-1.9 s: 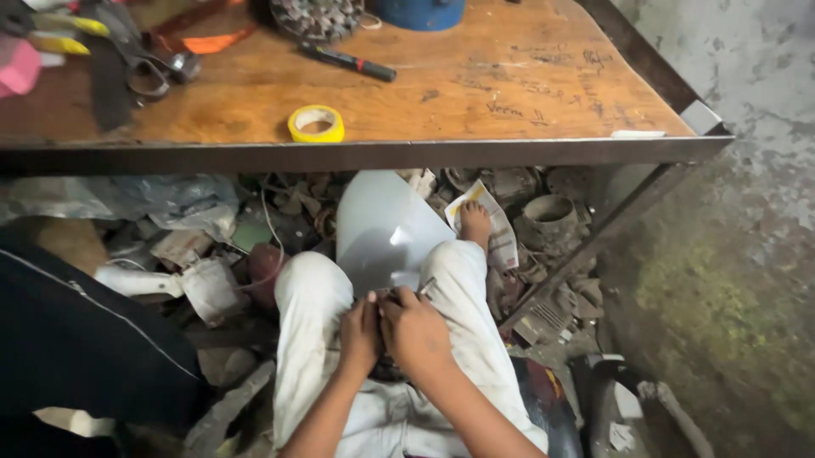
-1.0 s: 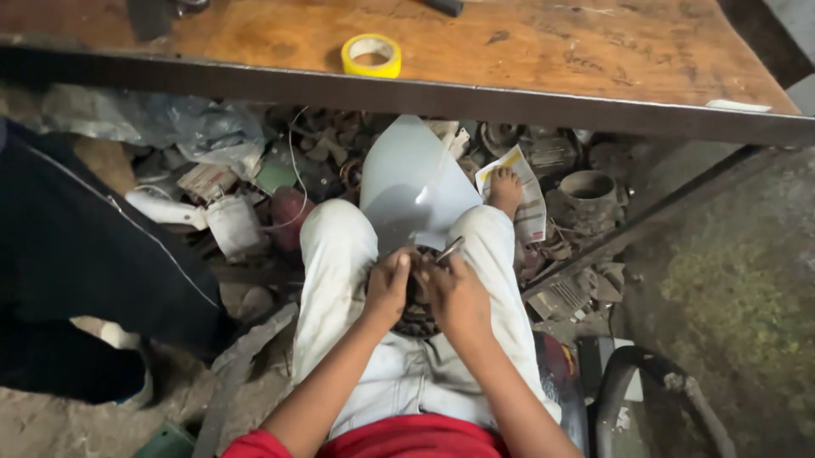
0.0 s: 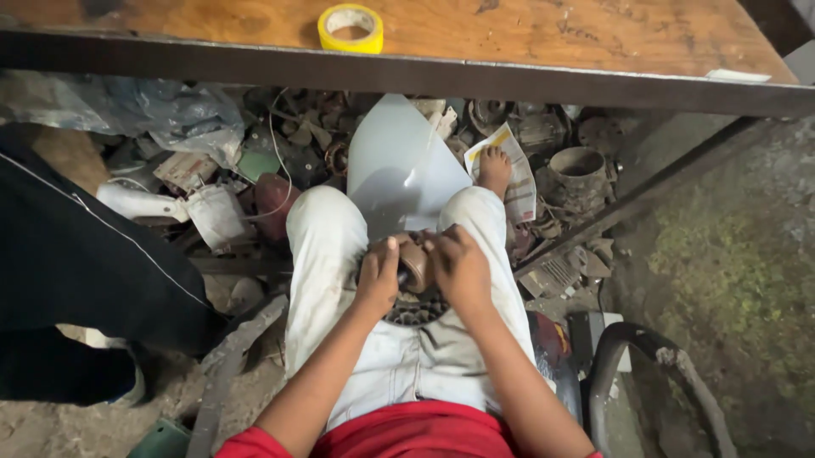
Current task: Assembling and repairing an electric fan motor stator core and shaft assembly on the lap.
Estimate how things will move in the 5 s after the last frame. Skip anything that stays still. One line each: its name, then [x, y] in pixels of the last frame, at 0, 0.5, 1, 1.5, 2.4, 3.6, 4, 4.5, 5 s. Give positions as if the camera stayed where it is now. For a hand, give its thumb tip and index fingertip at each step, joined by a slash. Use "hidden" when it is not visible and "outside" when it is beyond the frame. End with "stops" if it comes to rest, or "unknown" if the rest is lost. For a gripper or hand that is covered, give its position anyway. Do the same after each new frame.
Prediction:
small reddish sandpaper piece: hidden hidden hidden hidden hidden hidden [462, 253] [423, 263] hidden
left hand: [391, 243]/[408, 242] [396, 259]/[397, 234] [388, 247]/[404, 246] [386, 244]/[396, 237] [397, 259]/[398, 233] [396, 243]/[403, 231] [385, 232]/[406, 237] [385, 237]/[404, 237] [382, 243]/[393, 233]
right hand: [435, 253]/[432, 237] [443, 242]/[439, 227] [421, 275]/[418, 255] [428, 271]/[426, 255] [424, 252]/[423, 234] [433, 228]/[431, 217] [461, 259]/[471, 242] [426, 278]/[425, 259] [425, 284]/[417, 264]

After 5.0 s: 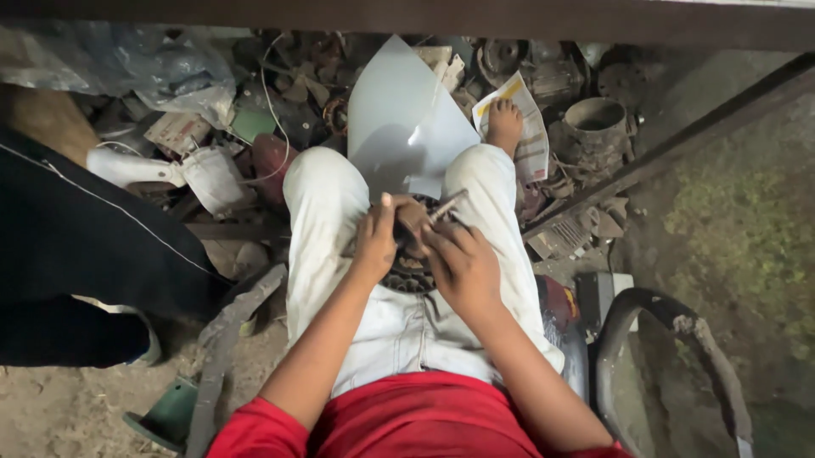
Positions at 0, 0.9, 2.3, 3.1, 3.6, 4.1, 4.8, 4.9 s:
small reddish sandpaper piece: hidden hidden [414, 207] [410, 203] [396, 193] [410, 210] [404, 201] [397, 201]
left hand: [389, 214]/[400, 203] [392, 212]/[413, 211] [395, 232]/[398, 208] [391, 232]/[397, 204] [392, 216]/[402, 195] [389, 207]/[411, 206] [394, 209]/[408, 204] [395, 218]/[406, 206]
right hand: [434, 255]/[426, 233] [431, 249]/[425, 223] [456, 275]/[429, 216] [405, 311]/[418, 209] [386, 289]/[408, 198] [398, 314]/[423, 214] [395, 298]/[417, 205] [390, 290]/[410, 204]

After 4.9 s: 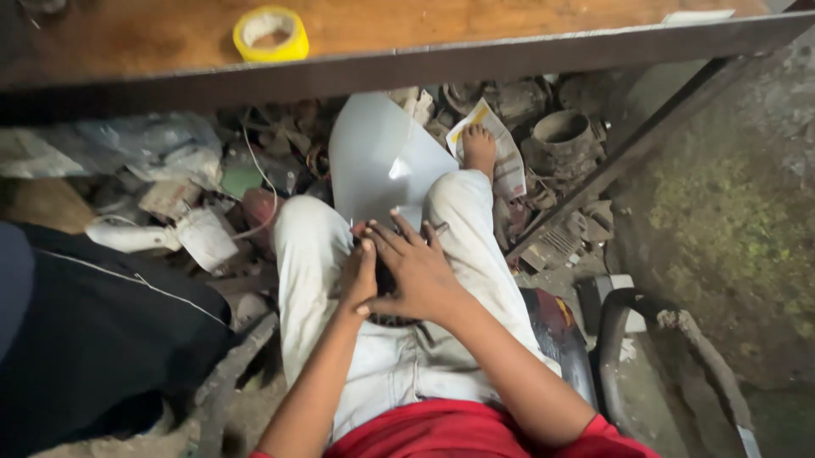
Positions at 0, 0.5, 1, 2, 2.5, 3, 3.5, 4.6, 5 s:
small reddish sandpaper piece: [360, 229] [371, 234] [380, 245] [379, 240] [356, 222] [371, 233] [370, 234] [381, 249] [378, 242]
left hand: [366, 244]/[378, 230] [359, 240]/[385, 233] [356, 237]/[386, 231] [369, 236]/[394, 233] [370, 238]/[394, 235] [359, 235]/[386, 230] [358, 238]/[387, 235] [353, 228]/[381, 229] [355, 228]/[378, 234]
right hand: [365, 316]/[373, 230] [372, 328]/[382, 237] [378, 345]/[391, 251] [374, 333]/[392, 244] [360, 311]/[367, 221] [369, 328]/[378, 238] [386, 315]/[383, 241] [403, 275]/[397, 255] [407, 288]/[387, 245]

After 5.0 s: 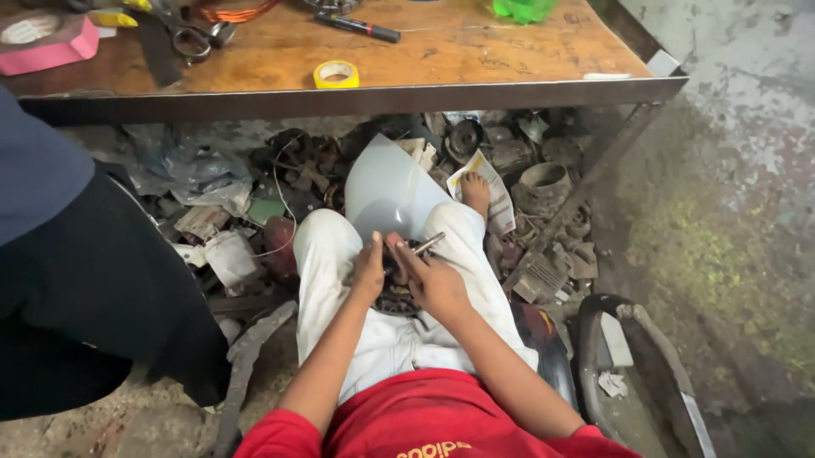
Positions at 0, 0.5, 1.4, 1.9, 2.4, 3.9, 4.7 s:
small reddish sandpaper piece: [393, 240] [395, 239] [404, 247] [409, 251] [409, 247] stops
left hand: [374, 234]/[391, 245] [377, 237]/[394, 247] [379, 260]/[385, 245] [379, 241]/[394, 247] [384, 258]/[386, 240] [388, 253]/[395, 241] [387, 241]/[397, 244]
right hand: [414, 281]/[400, 242] [412, 283]/[404, 245] [417, 288]/[416, 248] stops

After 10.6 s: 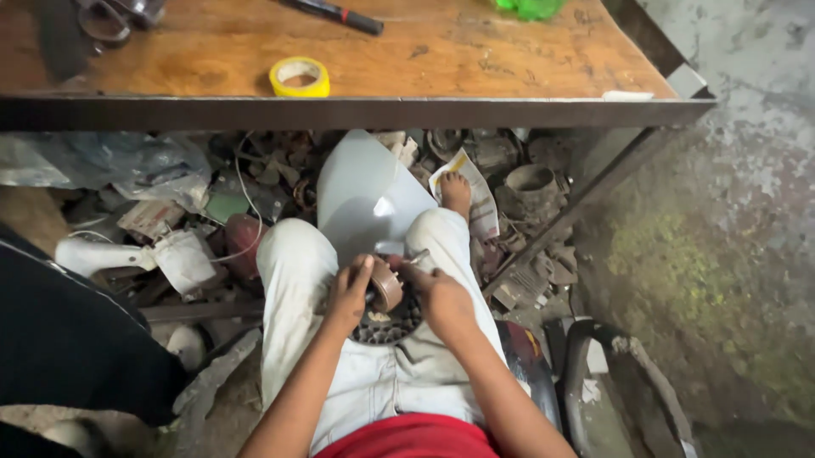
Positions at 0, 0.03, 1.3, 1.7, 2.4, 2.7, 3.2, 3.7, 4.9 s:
rusty motor rotor with steel shaft: [386, 285] [386, 283] [373, 273] [372, 275] [376, 277] [382, 292] [387, 292] [362, 299] [356, 299]
small reddish sandpaper piece: [395, 262] [393, 262] [420, 246] [388, 266] [400, 259] [395, 274] [413, 267] [387, 283] [373, 291]
left hand: [371, 267]/[380, 262] [372, 263]/[382, 265] [390, 284]/[373, 254] [382, 277]/[371, 254] [382, 280]/[375, 257] [385, 272]/[385, 265] [389, 275]/[387, 269] [357, 277]/[356, 274] [347, 268]/[352, 275]
right hand: [428, 287]/[406, 262] [422, 292]/[400, 268] [424, 278]/[423, 253] [404, 295]/[398, 271] [411, 288]/[404, 269] [409, 302]/[401, 283] [424, 290]/[420, 279] [402, 310]/[392, 292] [382, 311]/[378, 293]

